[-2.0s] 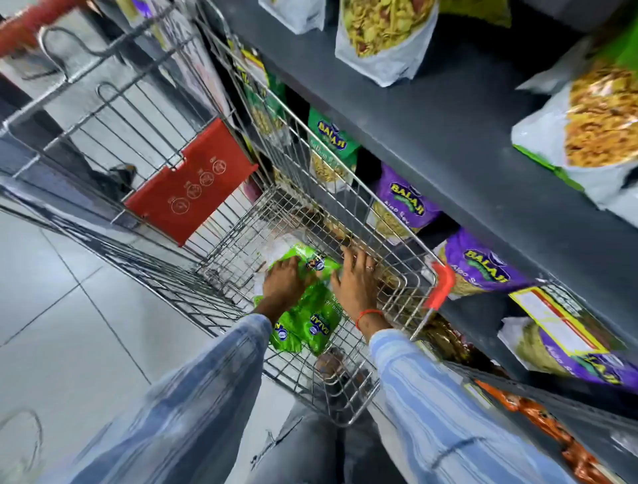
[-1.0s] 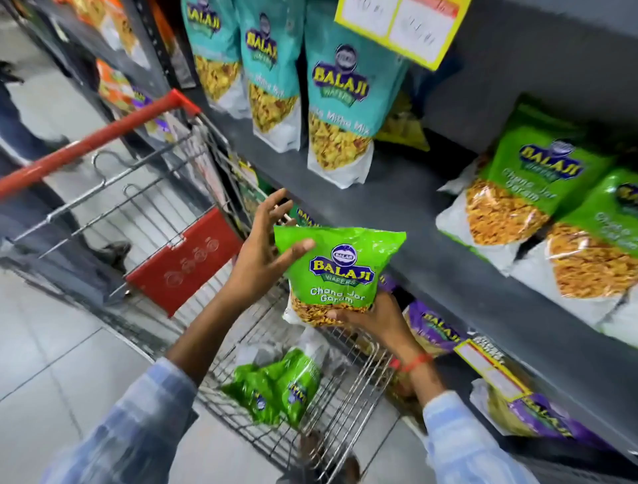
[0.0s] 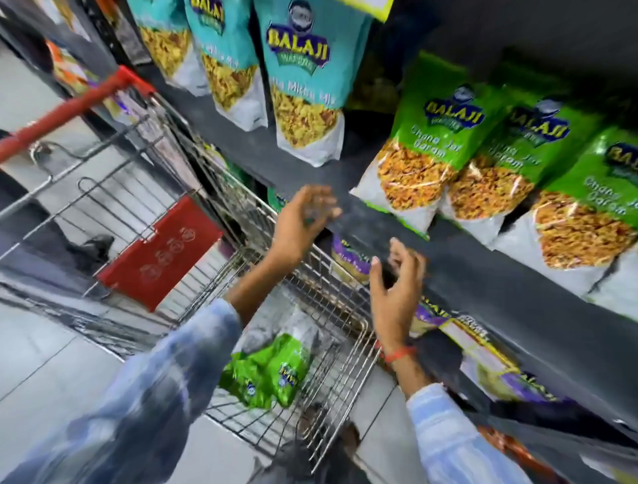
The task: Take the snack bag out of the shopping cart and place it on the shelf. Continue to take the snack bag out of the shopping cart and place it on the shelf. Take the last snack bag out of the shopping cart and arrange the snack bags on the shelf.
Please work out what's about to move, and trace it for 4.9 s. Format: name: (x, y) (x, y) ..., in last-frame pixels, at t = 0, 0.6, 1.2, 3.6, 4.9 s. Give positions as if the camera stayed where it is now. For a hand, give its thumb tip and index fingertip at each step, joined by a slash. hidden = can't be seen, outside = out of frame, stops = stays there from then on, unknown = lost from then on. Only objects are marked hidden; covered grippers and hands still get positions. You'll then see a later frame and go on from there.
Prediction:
green Balaji snack bag: (289, 359) (287, 362) (298, 321) (463, 212) (463, 212)
green Balaji snack bag: (247, 371) (247, 371) (247, 371) (235, 384) (403, 305)
left hand: (338, 214)/(329, 198) (262, 362)/(258, 365) (275, 282)/(284, 296) (220, 407)/(213, 399) (402, 255)/(404, 215)
right hand: (377, 259)/(391, 241) (320, 364)/(316, 361) (301, 357)/(320, 322) (259, 409)/(258, 408) (390, 326)/(415, 304)

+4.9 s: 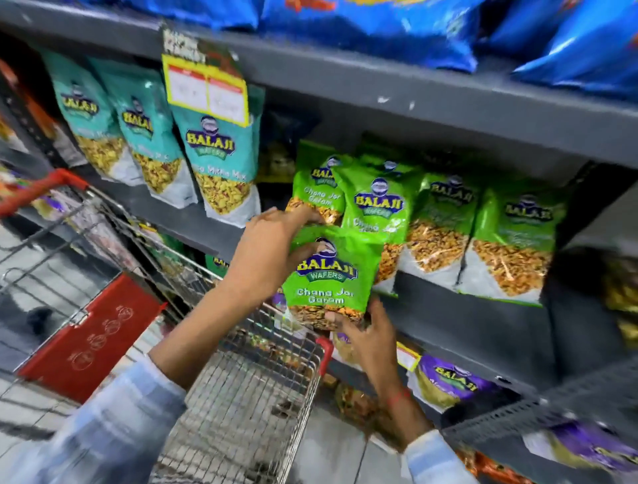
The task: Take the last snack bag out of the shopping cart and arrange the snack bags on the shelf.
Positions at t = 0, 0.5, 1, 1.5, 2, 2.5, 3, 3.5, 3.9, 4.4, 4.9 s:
green Balaji snack bag: (379, 212) (379, 212) (379, 212) (379, 212) (379, 212) (379, 212) (379, 212) (379, 212) (403, 224) (421, 242) (426, 261)
green Balaji snack bag: (327, 281) (478, 240) (479, 244) (505, 263) (522, 270) (513, 277) (538, 267) (569, 254) (566, 262) stops
left hand: (324, 245)/(320, 214) (417, 300)/(417, 269) (437, 283)/(438, 259) (550, 214)/(544, 208) (578, 222)/(557, 218) (486, 209)/(493, 198) (498, 307)/(480, 266) (517, 290)/(504, 241) (395, 254)/(369, 225) (389, 213)/(381, 196) (413, 198)/(414, 196)
right hand: (331, 313)/(350, 292) (472, 269)/(478, 255) (453, 291)/(472, 273) (452, 311)/(479, 297) (470, 317)/(490, 303) (467, 325)/(487, 304) (510, 318)/(550, 297) (559, 303)/(613, 285) (411, 266)/(433, 251) (408, 298)/(433, 266) (415, 314)/(438, 281)

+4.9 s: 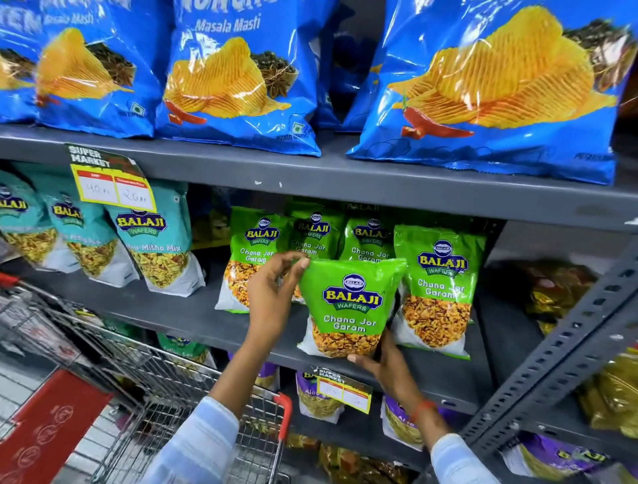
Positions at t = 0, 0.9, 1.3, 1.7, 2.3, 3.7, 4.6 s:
green Balaji snack bag: (249, 259) (249, 259) (249, 259) (249, 259) (259, 262) (261, 281) (281, 256)
green Balaji snack bag: (347, 309) (364, 284) (360, 275) (372, 277) (360, 278) stops
left hand: (308, 261)/(309, 258) (350, 307)/(323, 290) (342, 301)/(322, 288) (325, 294)/(302, 278) (253, 302)/(243, 293) (254, 311)/(230, 286) (269, 292)/(260, 288)
right hand: (350, 362)/(365, 325) (362, 333)/(381, 307) (362, 323)/(382, 296) (359, 319)/(381, 292) (261, 316)/(283, 294) (271, 333)/(283, 317) (295, 300)/(309, 277)

